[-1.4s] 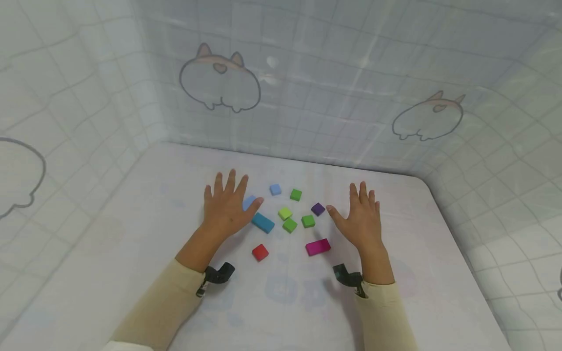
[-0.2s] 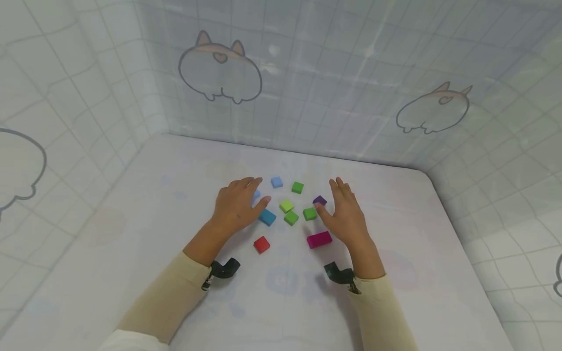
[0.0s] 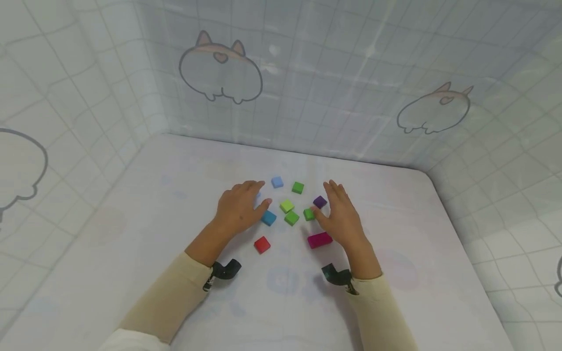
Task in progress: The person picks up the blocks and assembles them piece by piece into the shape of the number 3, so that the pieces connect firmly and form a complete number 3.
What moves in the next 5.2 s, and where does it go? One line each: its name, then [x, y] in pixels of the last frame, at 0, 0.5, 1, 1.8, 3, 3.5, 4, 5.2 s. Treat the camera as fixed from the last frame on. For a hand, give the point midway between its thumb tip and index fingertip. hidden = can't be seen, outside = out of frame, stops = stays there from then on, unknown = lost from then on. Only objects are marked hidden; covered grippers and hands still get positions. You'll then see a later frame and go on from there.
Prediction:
left hand: [258, 192] [263, 198] [259, 209] [258, 221] [263, 221] [266, 220] stops
right hand: [312, 197] [298, 205] [286, 218] [284, 225] stops

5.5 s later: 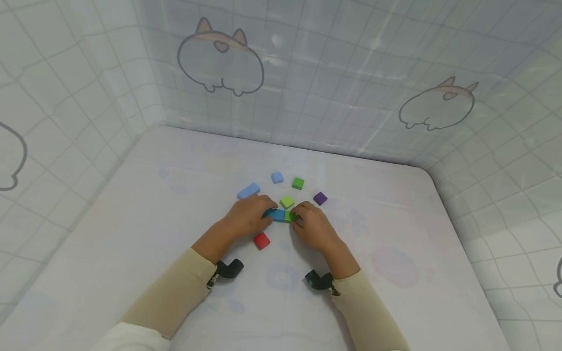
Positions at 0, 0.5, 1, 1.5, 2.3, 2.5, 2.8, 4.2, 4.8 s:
right hand: [285, 220] [291, 213] [285, 202] [281, 204] [284, 201] [286, 202] [290, 202] [292, 208] [299, 206]

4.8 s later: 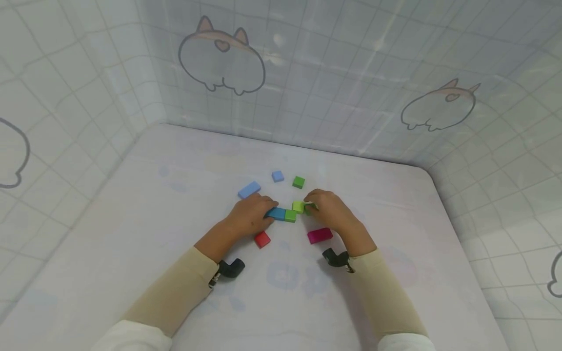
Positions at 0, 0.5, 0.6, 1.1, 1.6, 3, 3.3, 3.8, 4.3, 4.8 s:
green square block: [310, 208] [311, 209] [312, 209] [313, 213] [314, 215] [302, 227] [299, 228] [296, 227] stops
right hand: [299, 207] [304, 211] [305, 211] [306, 218] [306, 219] [295, 230] [292, 231] stops

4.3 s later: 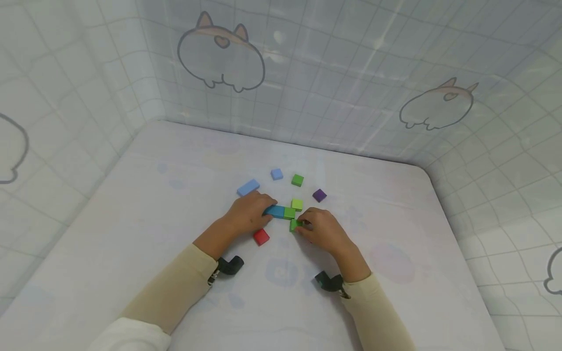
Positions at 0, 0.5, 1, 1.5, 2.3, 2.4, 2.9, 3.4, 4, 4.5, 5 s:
red square block: [261, 236] [261, 236] [261, 236] [261, 236] [261, 236] [261, 236] [264, 239] [275, 240] [282, 240] [288, 239] [291, 237]
right hand: [289, 228] [289, 226] [289, 225] [289, 225] [257, 243] [254, 243] [256, 243] [267, 244] [275, 247] [282, 246] [286, 245]

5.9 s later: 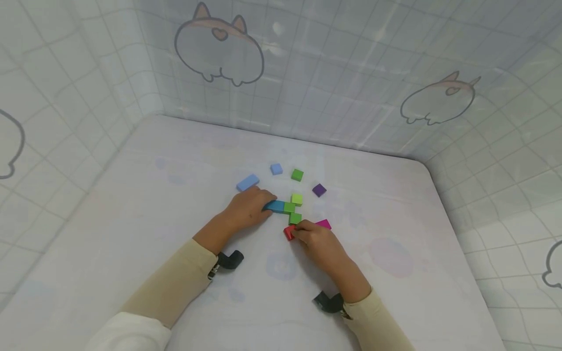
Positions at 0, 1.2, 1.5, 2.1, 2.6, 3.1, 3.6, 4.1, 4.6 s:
magenta long block: [321, 225] [320, 226] [320, 226] [318, 239] [314, 242] [312, 245] [307, 247] [293, 250] [283, 248]
right hand: [285, 239] [297, 230] [314, 227] [313, 243] [310, 247] [308, 249] [302, 253] [290, 255] [285, 240]

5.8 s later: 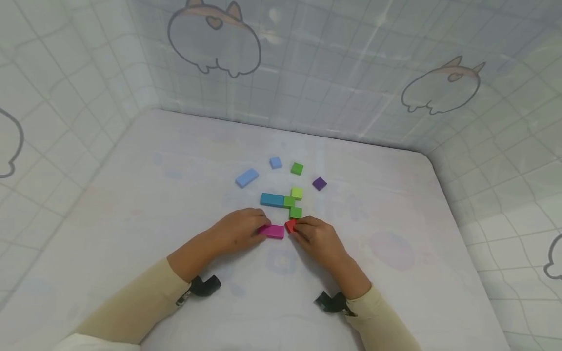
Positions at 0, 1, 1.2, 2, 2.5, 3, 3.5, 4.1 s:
left hand: [260, 236] [263, 237] [263, 237] [264, 236] [263, 233] [261, 201] [263, 166] [268, 163]

